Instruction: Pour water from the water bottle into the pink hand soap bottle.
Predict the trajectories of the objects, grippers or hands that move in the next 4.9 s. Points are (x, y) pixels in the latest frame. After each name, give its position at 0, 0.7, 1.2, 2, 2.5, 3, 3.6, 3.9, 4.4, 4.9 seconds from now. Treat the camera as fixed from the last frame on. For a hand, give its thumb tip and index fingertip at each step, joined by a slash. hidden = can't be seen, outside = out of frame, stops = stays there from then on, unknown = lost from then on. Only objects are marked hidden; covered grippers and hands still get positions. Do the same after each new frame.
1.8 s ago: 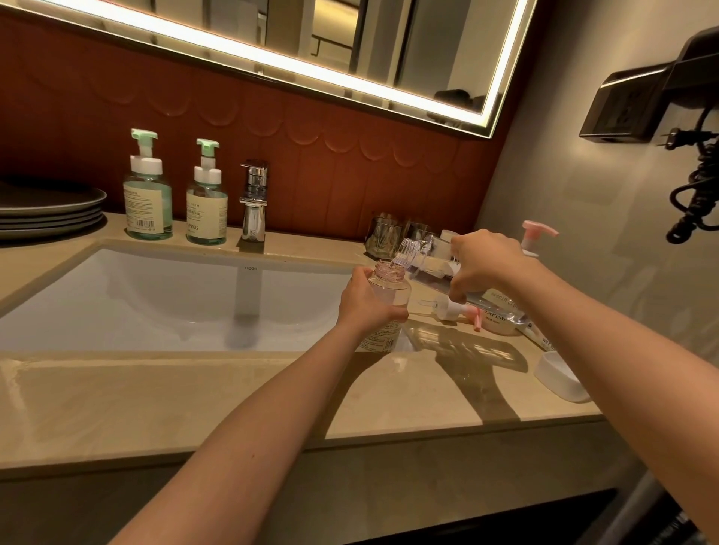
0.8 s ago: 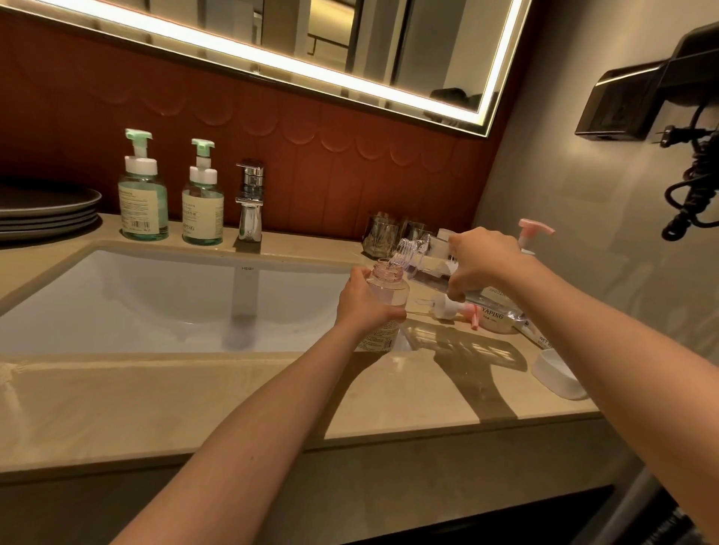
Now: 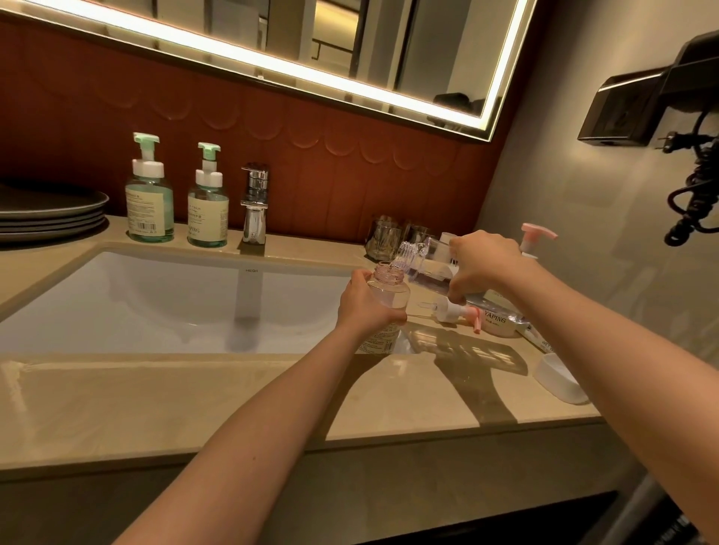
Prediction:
small pink hand soap bottle: (385, 310) (388, 302) (420, 299) (425, 300) (415, 303) stops
clear plastic water bottle: (463, 278) (467, 287) (477, 290) (498, 280) (500, 262) (498, 258) stops
left hand: (411, 312)/(371, 270) (412, 304)/(376, 265) (447, 297)/(410, 255) (455, 299)/(416, 256) (443, 301)/(406, 259) stops
right hand: (452, 299)/(454, 265) (448, 302)/(456, 269) (449, 284)/(471, 279) (480, 292)/(497, 254) (484, 277)/(492, 242) (483, 275)/(490, 243) (487, 275)/(491, 241) (488, 273)/(491, 241) (482, 273)/(486, 239) (483, 272)/(486, 239)

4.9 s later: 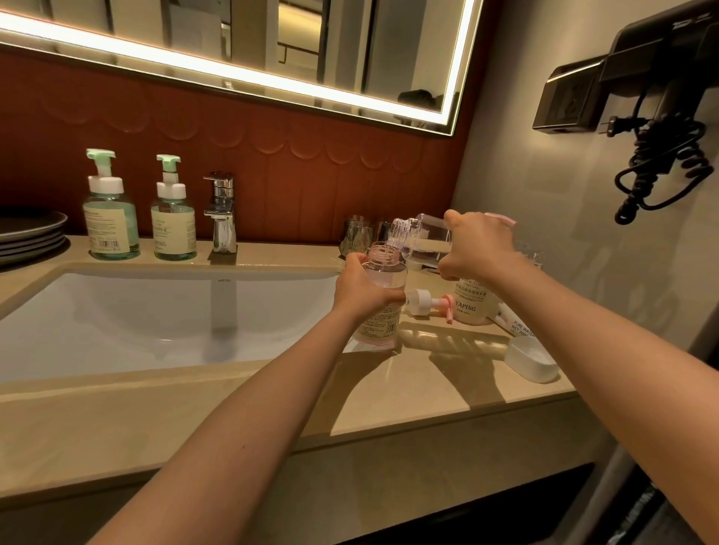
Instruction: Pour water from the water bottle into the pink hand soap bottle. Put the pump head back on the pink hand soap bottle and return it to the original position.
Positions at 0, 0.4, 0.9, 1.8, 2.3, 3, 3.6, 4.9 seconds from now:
small pink hand soap bottle: (381, 298) (381, 297) (379, 298) (378, 299) (379, 298) (378, 298) (388, 296) (399, 301)
clear plastic water bottle: (457, 245) (457, 244) (455, 244) (454, 244) (454, 243) (453, 250) (473, 269) (484, 293)
left hand: (407, 293)/(368, 255) (407, 292)/(367, 255) (406, 292)/(367, 256) (406, 292)/(367, 258) (405, 292)/(366, 257) (405, 291)/(365, 256) (414, 291)/(376, 255) (432, 294)/(388, 257)
right hand: (446, 263)/(447, 231) (444, 263)/(445, 228) (445, 263)/(444, 229) (443, 259)/(442, 227) (442, 257)/(442, 228) (441, 262)/(445, 232) (446, 268)/(466, 252) (474, 343)/(488, 333)

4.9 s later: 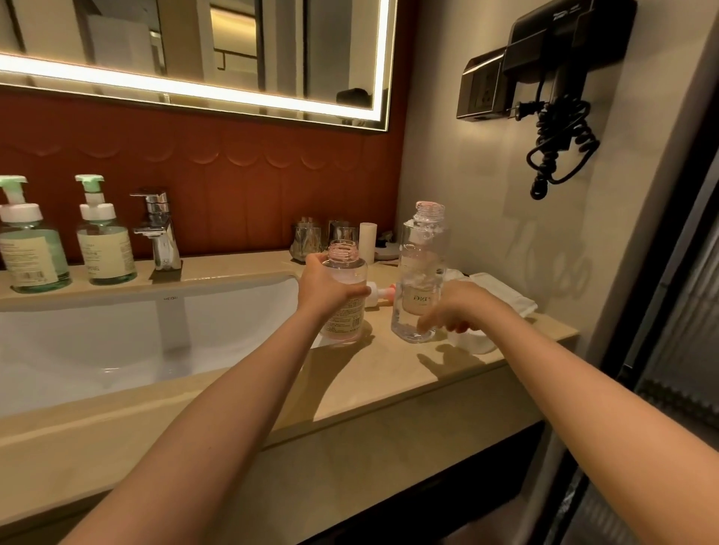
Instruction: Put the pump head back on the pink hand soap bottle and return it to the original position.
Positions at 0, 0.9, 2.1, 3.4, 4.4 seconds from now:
small pink hand soap bottle: (343, 296) (275, 279) (280, 297) (348, 299) (348, 302)
pink and white pump head: (380, 294) hidden (339, 181) (350, 214) (347, 230)
left hand: (372, 285)/(327, 254) (303, 270)/(267, 239) (309, 289)/(275, 254) (373, 290)/(339, 254) (371, 287)/(335, 255)
right hand: (414, 325)/(429, 314) (360, 299)/(357, 292) (330, 202)/(310, 185) (359, 239)/(328, 212) (336, 241)/(364, 238)

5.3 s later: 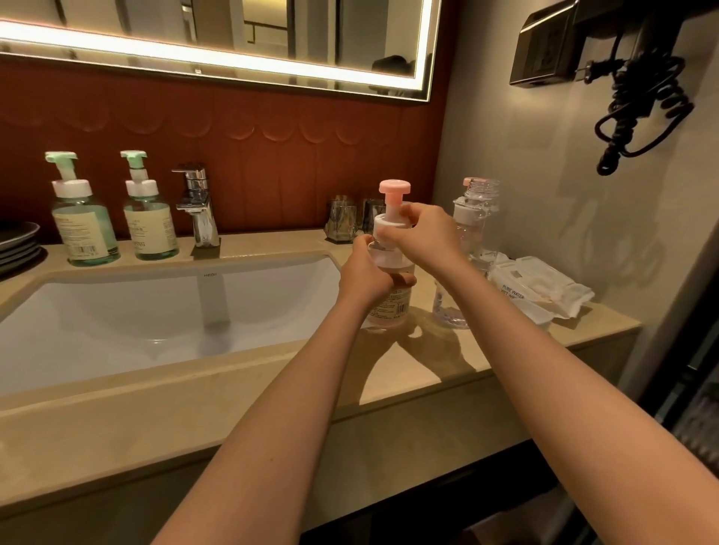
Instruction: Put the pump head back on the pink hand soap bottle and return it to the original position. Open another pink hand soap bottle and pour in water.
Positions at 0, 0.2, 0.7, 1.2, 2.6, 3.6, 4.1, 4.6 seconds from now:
small pink hand soap bottle: (389, 284) (389, 283) (389, 284) (390, 283) (356, 255) (261, 223) (252, 222) (250, 221)
pink and white pump head: (392, 208) (392, 206) (393, 208) (393, 209) (364, 203) (255, 178) (247, 177) (246, 173)
left hand: (414, 272)/(376, 236) (414, 271)/(375, 234) (413, 272)/(375, 235) (414, 272)/(379, 242) (373, 254)/(342, 227) (280, 210)/(242, 197) (267, 202)/(224, 194) (305, 182)/(283, 173)
right hand: (376, 222)/(392, 207) (366, 219)/(406, 205) (369, 228)/(392, 226) (353, 235)/(396, 221) (335, 209)/(367, 221) (272, 227)/(279, 221) (269, 232)/(277, 220) (331, 187)/(333, 181)

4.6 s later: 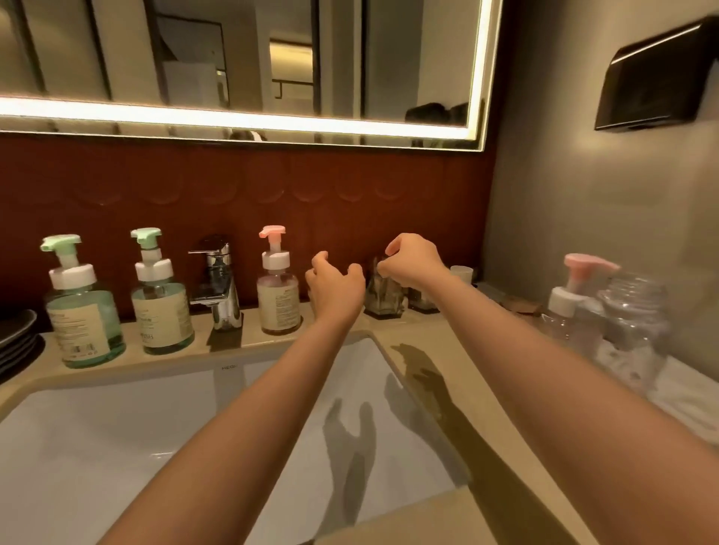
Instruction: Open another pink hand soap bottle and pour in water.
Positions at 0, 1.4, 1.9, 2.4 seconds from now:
large pink hand soap pump bottle: (565, 331) (446, 362) (505, 424) (515, 423)
left hand: (350, 261)/(322, 248) (476, 312)/(455, 306) (583, 396)/(551, 355) (625, 385)/(551, 358)
right hand: (383, 265)/(384, 256) (465, 298)/(502, 235) (496, 424)/(539, 351) (509, 419)/(555, 371)

